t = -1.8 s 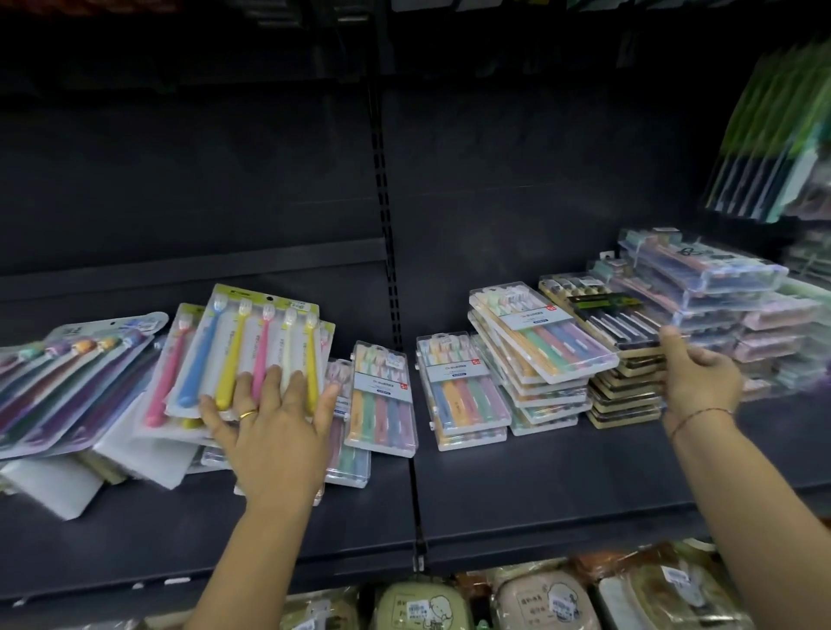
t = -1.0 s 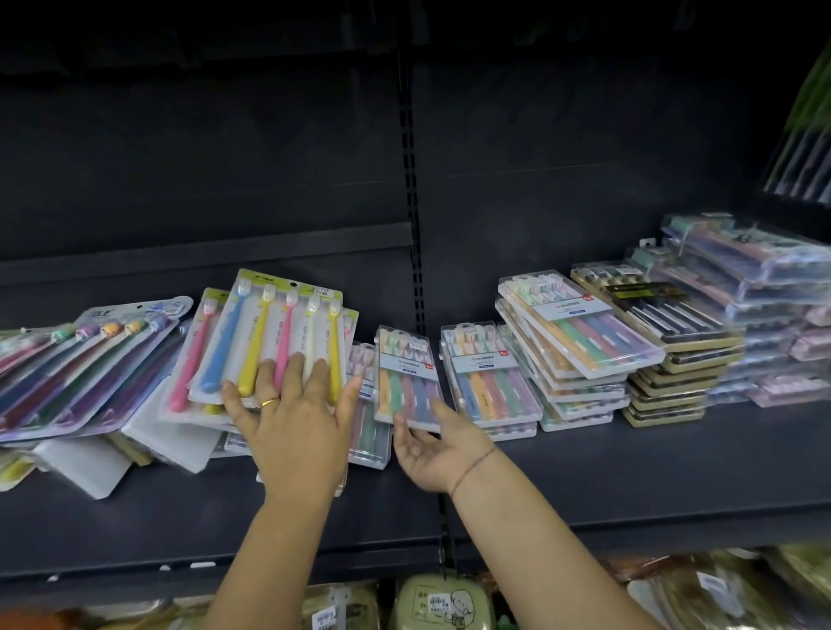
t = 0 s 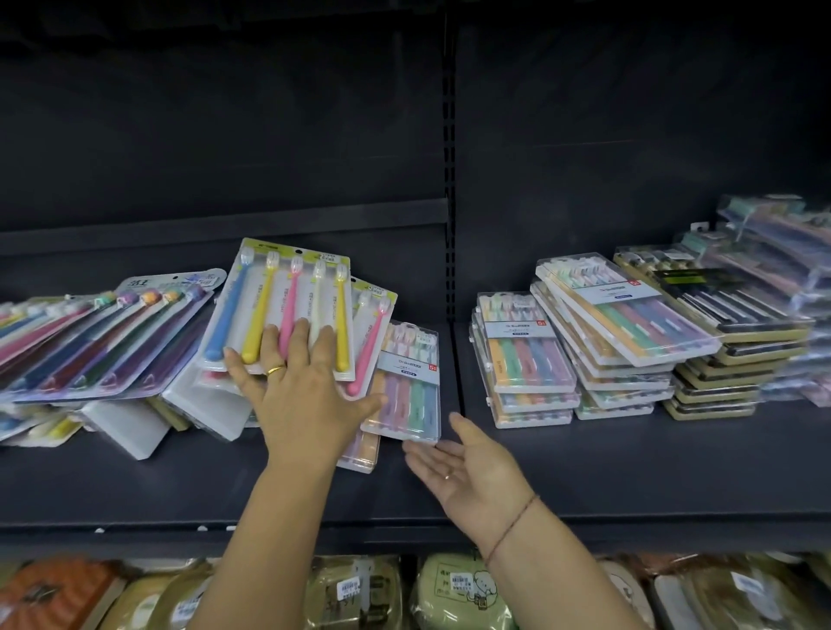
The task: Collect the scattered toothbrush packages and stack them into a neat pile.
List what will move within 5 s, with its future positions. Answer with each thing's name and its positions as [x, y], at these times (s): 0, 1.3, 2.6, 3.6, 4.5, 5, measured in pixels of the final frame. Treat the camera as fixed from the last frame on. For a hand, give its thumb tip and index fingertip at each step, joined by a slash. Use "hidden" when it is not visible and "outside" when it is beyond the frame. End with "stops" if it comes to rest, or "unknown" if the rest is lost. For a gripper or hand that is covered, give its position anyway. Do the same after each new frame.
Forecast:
clear box of pastel toothbrushes: [361, 446] [361, 446] [453, 337] [530, 320] stops
clear box of pastel toothbrushes: [406, 383] [406, 383] [406, 383] [365, 359] [434, 375] [433, 370]
yellow-topped toothbrush card: [282, 309] [217, 318] [191, 328] [196, 329] [189, 324] [159, 316]
yellow-topped toothbrush card: [367, 338] [308, 314] [287, 320] [290, 321] [286, 315] [257, 291]
yellow-topped toothbrush card: hidden [330, 329] [323, 336] [327, 340] [326, 333] [290, 296]
left hand: [386, 387]/[327, 320] [303, 353]/[260, 334] [283, 357]/[236, 339] [287, 362]/[244, 342] [333, 369]/[292, 352] [254, 336]/[236, 323]
right hand: [439, 414]/[426, 434] [416, 426]/[409, 444] [496, 366]/[485, 387] [352, 383]/[345, 401] [466, 396]/[460, 404] [342, 404]/[329, 415]

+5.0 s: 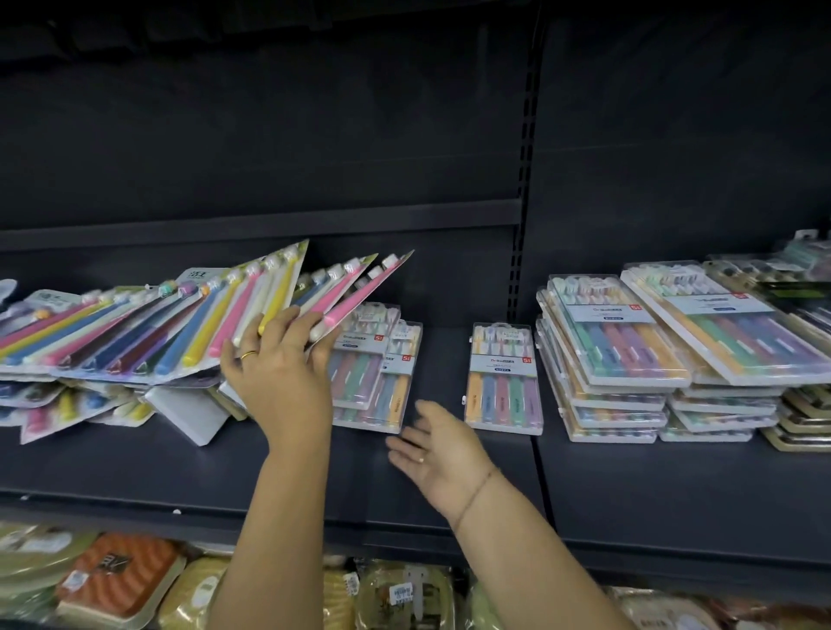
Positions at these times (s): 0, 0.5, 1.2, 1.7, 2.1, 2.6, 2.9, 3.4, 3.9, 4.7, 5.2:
pair of pastel toothbrush boxes: [370, 368] [394, 367] [499, 374] [511, 374] [510, 360] [509, 358] [509, 358] [509, 358] hidden hidden hidden
clear box of pastel toothbrushes: hidden hidden [358, 372] [358, 372] [358, 372] [358, 372] [358, 372] [347, 360] [501, 357] [509, 351] [516, 337]
yellow-topped toothbrush card: [240, 309] [238, 311] [239, 315] [239, 315] [238, 314] [230, 312] [221, 310] [212, 312] [228, 324] [339, 360] [414, 382]
yellow-topped toothbrush card: [331, 288] [331, 294] [337, 295] [339, 294] [337, 297] [327, 291] [315, 285] [311, 286] [333, 317] [330, 346] [328, 365]
yellow-topped toothbrush card: [361, 295] [361, 299] [369, 306] [370, 307] [369, 307] [356, 295] [345, 284] [333, 288] [379, 332] [416, 392] hidden
left hand: [325, 333]/[309, 319] [325, 337]/[312, 322] [327, 349]/[317, 329] [330, 344]/[317, 328] [332, 343]/[318, 328] [311, 336]/[297, 324] [300, 332]/[286, 316] [296, 335]/[282, 322] [340, 386]/[339, 364] [325, 379]/[270, 347] [395, 396]/[359, 366]
right hand: [408, 406]/[393, 417] [393, 386]/[406, 401] [501, 426]/[491, 426] [513, 424]/[501, 434] [519, 412]/[515, 414] [441, 413]/[425, 415] [365, 371]/[369, 398] [324, 383]/[325, 397] [526, 371]/[515, 382] [521, 381]/[522, 399] [537, 369]/[526, 382]

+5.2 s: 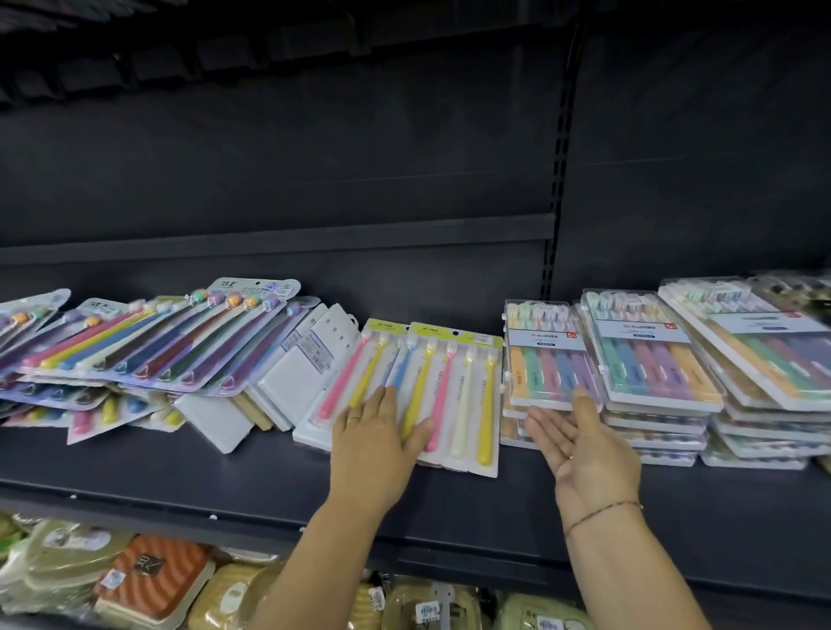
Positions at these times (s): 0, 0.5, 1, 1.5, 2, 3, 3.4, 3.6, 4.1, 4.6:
clear box of pastel toothbrushes: [305, 366] [297, 367] [320, 358] [402, 331] [626, 324] [651, 332] stops
clear box of pastel toothbrushes: [322, 344] [315, 350] [336, 369] [429, 350] [521, 330] [557, 344] [557, 344] [557, 344] [557, 344] hidden
clear box of pastel toothbrushes: [216, 420] [216, 420] [216, 420] [216, 420] [216, 420] [216, 420] [232, 419] [232, 415] [261, 400] [410, 275]
tan-backed toothbrush box: [253, 410] [253, 410] [253, 410] [253, 410] [253, 410] [253, 410] [253, 410] [191, 365] [216, 352] [564, 270]
left hand: [426, 409]/[390, 378] [288, 391]/[268, 404] [342, 384]/[318, 367] [358, 337]/[375, 339] [510, 335]/[511, 323] [220, 401]/[214, 421] [203, 389]/[222, 400] [210, 390]/[215, 397] [217, 405]/[224, 410] [384, 316]/[369, 290]
right hand: [573, 387]/[562, 400] [445, 435]/[425, 448] [339, 338]/[324, 363] [433, 352]/[417, 343] [664, 341]/[658, 354] [412, 413]/[408, 413] [288, 367]/[256, 395] [298, 365]/[261, 390] [309, 365]/[294, 386] [598, 293]/[592, 274]

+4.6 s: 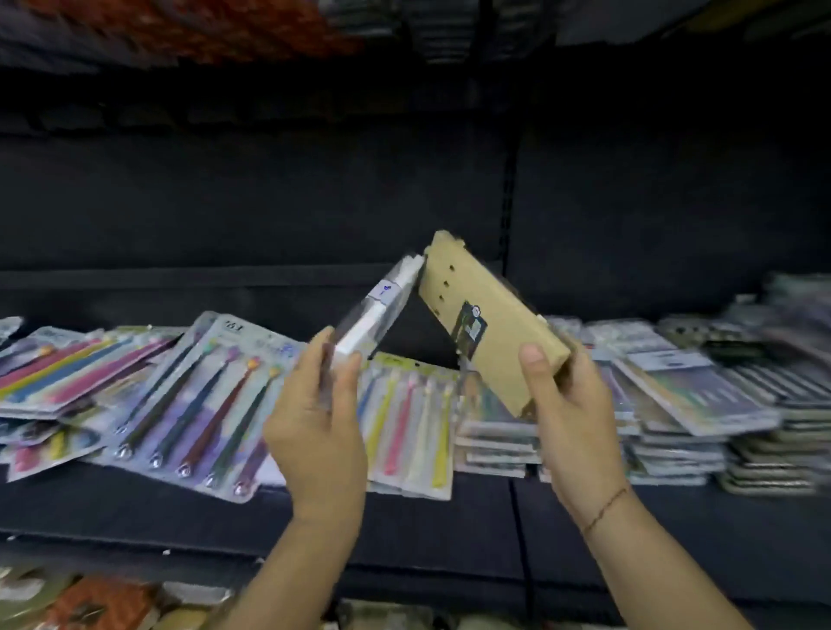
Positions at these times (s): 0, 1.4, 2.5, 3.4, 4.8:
clear box of pastel toothbrushes: [374, 316] [495, 360] [499, 367] stops
tan-backed toothbrush box: [490, 322] [762, 342] stops
yellow-topped toothbrush card: [405, 426] [405, 426] [405, 426] [393, 416] [385, 416]
purple toothbrush card: [208, 405] [208, 405] [228, 407] [227, 404] [203, 427]
left hand: [349, 353]/[336, 329] [519, 382]/[508, 358] [197, 423]/[140, 453] [154, 405]/[149, 425] [257, 442]/[261, 446]
right hand: [526, 337]/[524, 319] [666, 408]/[663, 391] [380, 502]/[375, 433] [376, 510]/[387, 430] [271, 527]/[310, 462]

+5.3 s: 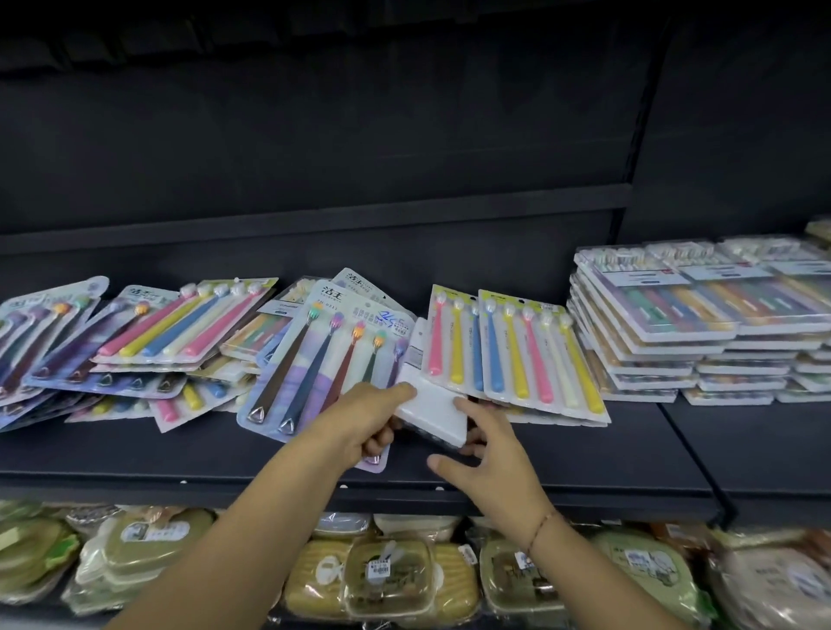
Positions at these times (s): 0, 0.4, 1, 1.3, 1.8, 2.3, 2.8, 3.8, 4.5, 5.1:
clear box of pastel toothbrushes: [428, 396] [438, 324] [733, 279] [691, 279] [662, 269] stops
yellow-topped toothbrush card: [452, 340] [452, 340] [452, 340] [452, 340] [452, 340] [452, 340] [449, 340] hidden [434, 342] [434, 342]
purple toothbrush card: [331, 370] [331, 370] [331, 370] [331, 370] [328, 380] [333, 370] [329, 335] [423, 365] [400, 378] [404, 377]
purple toothbrush card: [364, 288] [364, 288] [364, 288] [364, 288] [364, 288] [364, 288] [364, 288] [331, 347] [335, 393] hidden
left hand: [410, 389]/[405, 413] [472, 345]/[460, 340] [673, 320]/[645, 263] [680, 330]/[641, 273] [423, 340]/[387, 318] [280, 364]/[278, 384] [280, 348]/[288, 356] [299, 356]/[274, 346] [245, 354]/[258, 366] [230, 336]/[272, 361]
right hand: [426, 457]/[448, 399] [454, 367]/[459, 384] [799, 308]/outside [747, 311]/[774, 294] [503, 403]/[508, 379] [374, 421]/[378, 423] [426, 399]/[418, 365] [458, 379]/[453, 383] [402, 384]/[411, 337] [281, 335]/[331, 334]

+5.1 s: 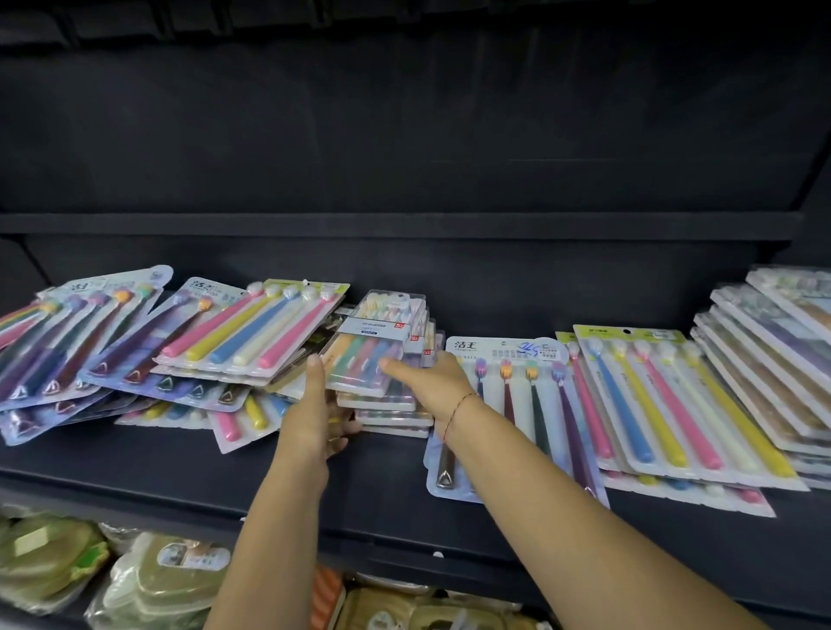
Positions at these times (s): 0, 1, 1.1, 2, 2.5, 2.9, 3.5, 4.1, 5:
clear box of pastel toothbrushes: [370, 343] outside outside outside outside outside hidden hidden hidden
clear box of pastel toothbrushes: [390, 370] outside outside outside outside outside hidden hidden hidden
clear box of pastel toothbrushes: [390, 396] outside outside outside outside outside hidden hidden hidden
clear box of pastel toothbrushes: [396, 422] [396, 422] [396, 422] [396, 422] [396, 422] [396, 422] [396, 422] [392, 360] [396, 367]
left hand: [311, 350]/[351, 382] outside outside outside outside/[796, 284] [790, 308]/[707, 281] [321, 386]/[300, 396] [298, 365]/[318, 382] [289, 349]/[305, 368]
right hand: [370, 355]/[411, 355] outside outside outside outside outside [395, 430]/[417, 356] [380, 383]/[417, 337] [410, 370]/[421, 363]

